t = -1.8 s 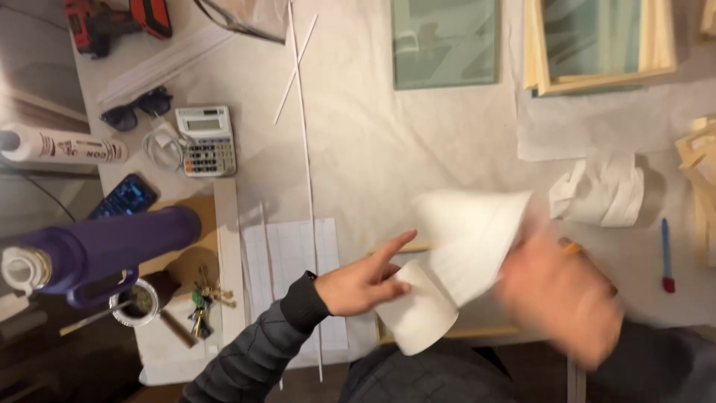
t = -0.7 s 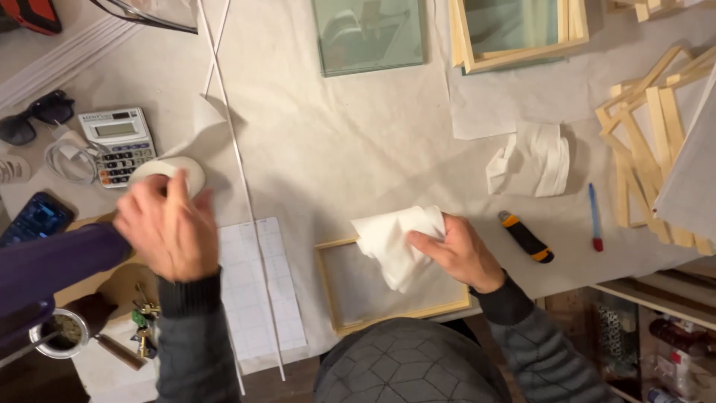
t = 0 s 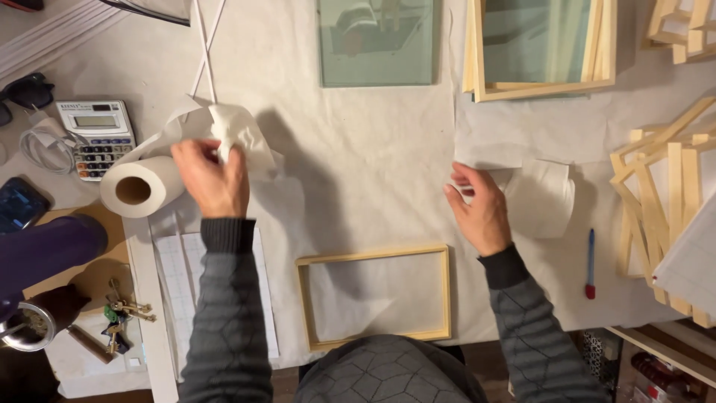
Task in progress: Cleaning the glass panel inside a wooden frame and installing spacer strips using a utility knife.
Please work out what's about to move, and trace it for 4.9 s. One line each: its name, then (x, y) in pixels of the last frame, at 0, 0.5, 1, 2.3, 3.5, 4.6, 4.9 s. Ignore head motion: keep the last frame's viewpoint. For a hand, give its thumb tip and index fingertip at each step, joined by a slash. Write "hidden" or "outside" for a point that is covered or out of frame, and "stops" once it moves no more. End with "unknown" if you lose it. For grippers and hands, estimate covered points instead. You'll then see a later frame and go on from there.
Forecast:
crumpled white tissue: (241, 137) (290, 89) (298, 88) (309, 89) (217, 246) outside outside
crumpled white tissue: (539, 198) (539, 198) (539, 198) (539, 198) (521, 158) (466, 144) (430, 163)
left hand: (231, 147)/(215, 149) (286, 85)/(277, 94) (291, 80)/(281, 86) (298, 67)/(299, 73) (189, 238)/(194, 232) outside outside
right hand: (447, 188)/(455, 165) (407, 106)/(417, 74) (406, 108)/(410, 79) (403, 112)/(407, 81) (455, 199)/(459, 184) (480, 194)/(474, 169) (457, 231)/(445, 195)

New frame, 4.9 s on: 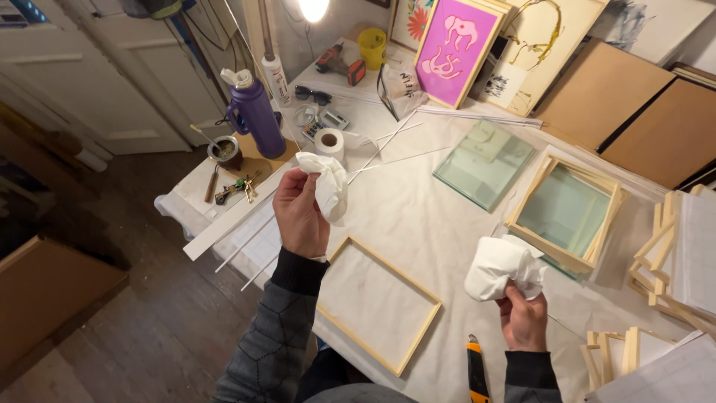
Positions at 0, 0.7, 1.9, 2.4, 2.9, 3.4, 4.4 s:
crumpled white tissue: (328, 185) (382, 240) (333, 289) (289, 281) (320, 259) stops
crumpled white tissue: (503, 269) (439, 221) (478, 319) (455, 346) (449, 327) (444, 320) (438, 325)
wooden frame with glass panel: (374, 303) (374, 303) (374, 303) (374, 303) (374, 303) (396, 279) (397, 286)
left hand: (310, 173)/(311, 171) (372, 230)/(375, 223) (332, 263)/(351, 269) (307, 236)/(301, 258) (354, 238)/(353, 240) stops
right hand: (509, 286)/(514, 266) (443, 232)/(447, 215) (488, 313)/(480, 303) (464, 341)/(458, 334) (456, 322)/(454, 313) (449, 315)/(447, 305) (455, 322)/(462, 327)

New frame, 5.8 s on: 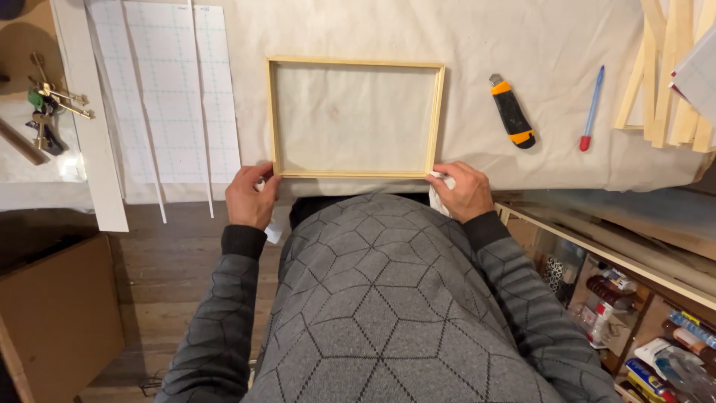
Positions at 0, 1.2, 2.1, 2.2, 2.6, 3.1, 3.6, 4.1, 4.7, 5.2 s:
crumpled white tissue: (272, 227) (277, 223) (271, 227) (275, 225) (275, 226) (273, 224) (268, 221) (259, 188) (253, 59) (250, 49)
crumpled white tissue: (440, 196) (437, 192) (372, 134) (366, 135) (320, 140) (326, 140) (452, 145) (462, 172) outside outside
wooden frame with glass panel: (355, 118) (357, 117) (348, 114) (348, 114) (348, 114) (348, 114) (348, 114) (361, 111) (359, 15) (354, 3)
left hand: (276, 175)/(271, 164) (279, 173)/(274, 171) (265, 181)/(261, 179) (267, 180)/(263, 179) (271, 182)/(269, 181) (272, 180)/(269, 180) (266, 177)/(262, 161) (272, 178)/(268, 154) outside outside
right hand: (429, 178)/(436, 170) (431, 169)/(439, 165) (376, 161)/(364, 153) (369, 159)/(358, 157) (324, 168)/(320, 169) (323, 167)/(323, 167) (448, 143)/(456, 137) (470, 155)/(468, 145) outside outside

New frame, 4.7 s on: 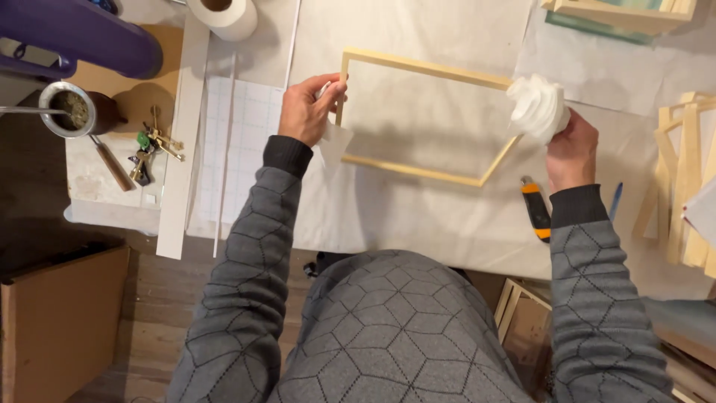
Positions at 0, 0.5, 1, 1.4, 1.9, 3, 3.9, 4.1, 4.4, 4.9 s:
crumpled white tissue: (333, 140) (333, 133) (324, 239) (333, 240) (320, 264) (336, 229) (342, 228) (344, 221) stops
crumpled white tissue: (538, 106) (536, 95) (492, 223) (483, 235) (479, 234) (478, 235) (472, 238) (467, 239) stops
wooden frame with glass panel: (425, 120) (424, 111) (417, 173) (418, 176) (418, 176) (414, 179) stops
left hand: (341, 82)/(345, 73) (340, 77)/(342, 79) (329, 198)/(335, 175) (313, 228)/(308, 200) (318, 267)/(313, 246) (335, 241)/(327, 242) (318, 221)/(332, 216) (322, 214)/(327, 214) stops
right hand: (544, 121)/(542, 104) (540, 111)/(538, 101) (516, 224)/(509, 208) (502, 235)/(496, 224) (501, 232)/(494, 225) (500, 231)/(491, 224) (493, 236)/(485, 225) (489, 238)/(480, 225) stops

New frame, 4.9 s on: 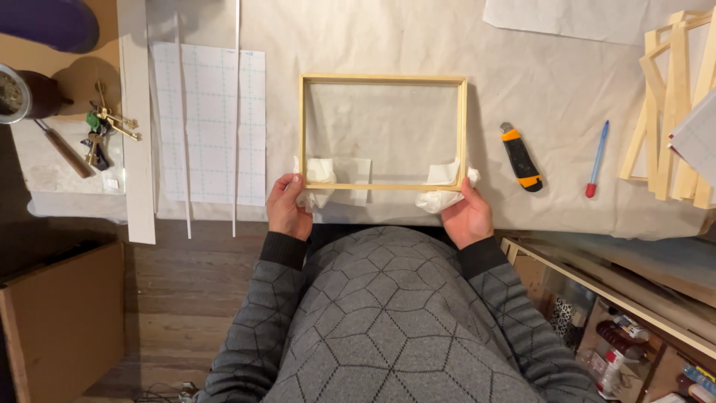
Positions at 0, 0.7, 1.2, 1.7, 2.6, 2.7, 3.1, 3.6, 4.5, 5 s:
crumpled white tissue: (322, 180) (322, 174) (320, 169) (323, 135) (313, 142) (312, 147) (311, 159) (306, 164) (309, 135) (318, 132)
crumpled white tissue: (445, 188) (440, 187) (443, 196) (445, 207) (469, 175) (465, 183) (463, 193) (457, 188) (470, 163) (478, 154)
wooden frame with glass panel: (383, 132) (382, 132) (386, 141) (386, 155) (386, 182) (385, 185) (389, 191) (387, 193) (391, 169) (401, 165)
left hand: (296, 177)/(294, 176) (299, 168)/(297, 167) (291, 153)/(299, 154) (294, 104)/(300, 107) (284, 138)/(288, 127) (293, 146)/(294, 135) (292, 158)/(292, 146) (285, 161)/(288, 154) (279, 145)/(279, 140) (303, 148)/(294, 142)
right hand: (469, 179)/(455, 166) (463, 182)/(454, 172) (462, 190)/(455, 177) (463, 206)/(461, 189) (520, 171)/(507, 158) (507, 187)/(493, 162) (507, 198)/(490, 178) (503, 185)/(484, 173) (519, 167)/(510, 153) (517, 163)/(499, 151)

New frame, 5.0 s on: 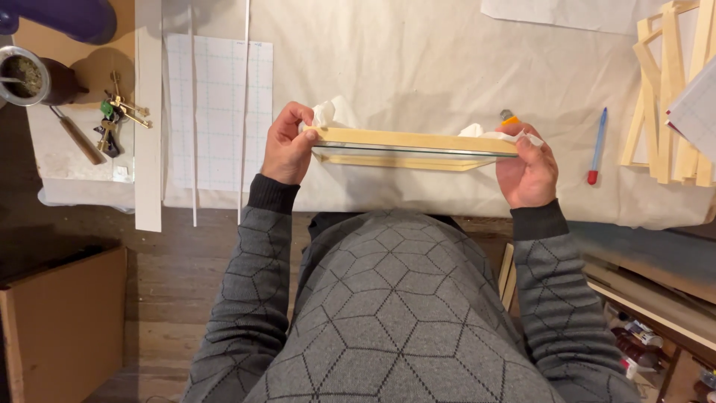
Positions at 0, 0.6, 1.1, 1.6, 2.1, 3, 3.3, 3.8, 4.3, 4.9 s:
crumpled white tissue: (331, 114) (318, 103) (312, 89) (329, 82) (303, 81) (315, 189) (329, 173) (316, 174) (315, 153) (322, 137)
crumpled white tissue: (487, 134) (484, 132) (489, 129) (475, 120) (516, 104) (496, 113) (478, 140) (507, 160) (507, 147) (488, 139)
wooden frame with glass panel: (411, 149) (406, 149) (405, 143) (408, 121) (404, 132) (404, 132) (410, 132) (418, 143) (414, 135) (401, 143)
left hand: (316, 130)/(308, 124) (291, 116)/(306, 88) (306, 133)/(308, 103) (311, 89)/(314, 69) (283, 97)/(284, 75) (317, 156)/(314, 157) (325, 137)/(326, 122) (319, 135)/(322, 116) (315, 109)/(319, 95) (318, 91)/(319, 91)
right hand: (526, 140)/(508, 131) (525, 149)/(511, 133) (525, 143)/(509, 127) (521, 108)/(507, 98) (538, 102)/(533, 105) (502, 117)/(516, 107) (481, 140)/(491, 140) (500, 158)/(515, 148) (509, 142)/(521, 121) (488, 134)/(492, 121)

